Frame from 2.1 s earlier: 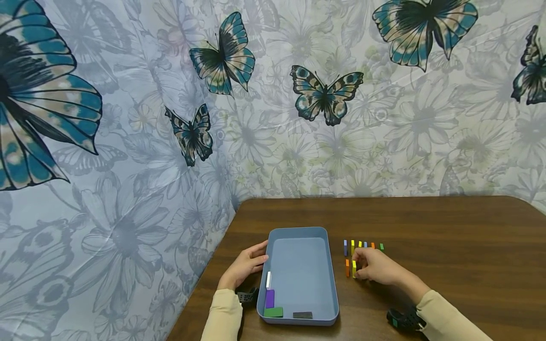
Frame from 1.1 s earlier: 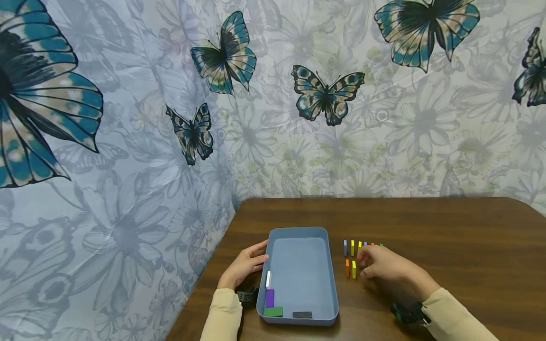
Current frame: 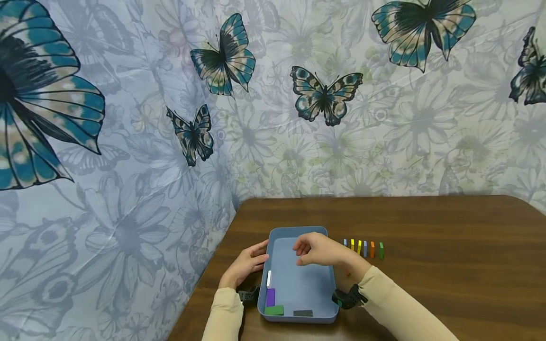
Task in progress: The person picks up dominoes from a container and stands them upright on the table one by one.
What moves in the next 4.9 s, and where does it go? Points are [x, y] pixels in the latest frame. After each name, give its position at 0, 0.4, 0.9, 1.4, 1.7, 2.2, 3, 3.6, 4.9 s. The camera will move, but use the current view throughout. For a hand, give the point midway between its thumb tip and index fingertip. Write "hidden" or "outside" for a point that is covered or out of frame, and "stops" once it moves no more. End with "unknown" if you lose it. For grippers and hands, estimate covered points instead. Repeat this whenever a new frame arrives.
right hand: [295, 260] [277, 265] [270, 276] [268, 279] [268, 281] [268, 283] [267, 281] [266, 278] [270, 269]

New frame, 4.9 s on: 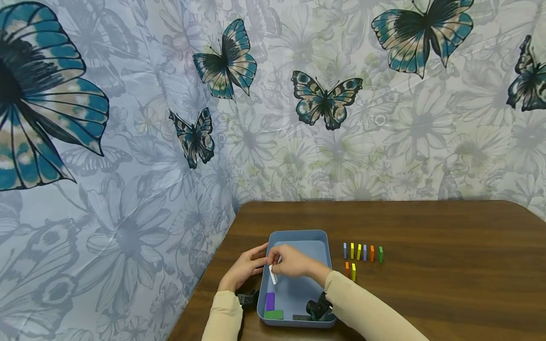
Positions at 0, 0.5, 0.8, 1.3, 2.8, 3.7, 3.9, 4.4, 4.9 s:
white domino: [273, 275] [283, 266] [293, 268] [319, 259] [363, 266] stops
right hand: [270, 272] [280, 264] [291, 265] [318, 257] [365, 266] [363, 273] [363, 273] [357, 262] [314, 265]

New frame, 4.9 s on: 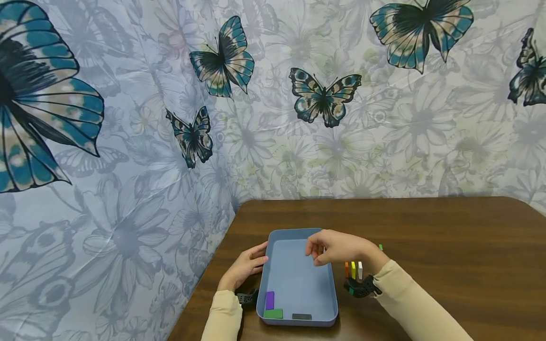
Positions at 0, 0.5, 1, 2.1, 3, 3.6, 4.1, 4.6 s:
black domino: [302, 316] [302, 316] [302, 316] [305, 318] [304, 319] [304, 319] [305, 317] [307, 298]
right hand: [312, 264] [288, 293] [292, 309] [299, 322] [302, 323] [298, 322] [298, 321] [298, 298]

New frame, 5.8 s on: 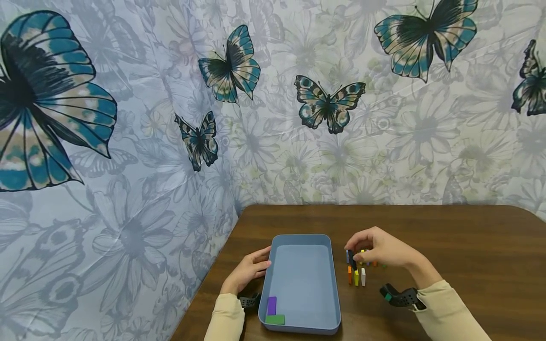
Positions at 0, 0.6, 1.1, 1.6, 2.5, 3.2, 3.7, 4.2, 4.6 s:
black domino: [352, 260] [370, 262] [371, 267] [371, 273] stops
right hand: [351, 257] [371, 261] [373, 267] [374, 273] [374, 277] stops

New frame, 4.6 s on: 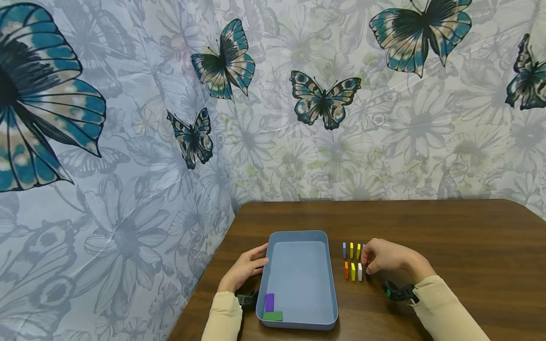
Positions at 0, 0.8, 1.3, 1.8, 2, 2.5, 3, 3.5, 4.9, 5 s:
right hand: [369, 274] [365, 263] [326, 265] [287, 275] [279, 276] [272, 289] [272, 300] [272, 310] [275, 303] [275, 304]

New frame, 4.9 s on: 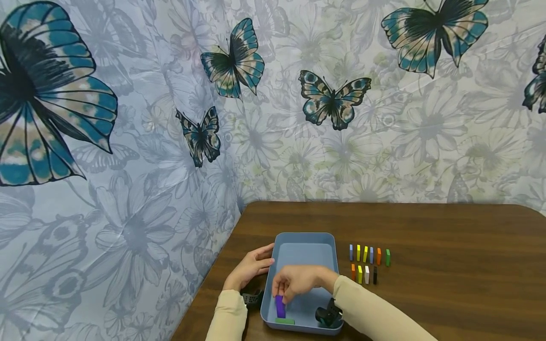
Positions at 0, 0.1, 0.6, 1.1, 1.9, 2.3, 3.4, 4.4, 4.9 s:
purple domino: [280, 306] [280, 306] [280, 306] [286, 294] [309, 280] [326, 268] [371, 260] [383, 270] [384, 275]
right hand: [279, 305] [279, 305] [279, 305] [284, 292] [309, 277] [327, 267] [374, 259] [385, 270] [386, 275]

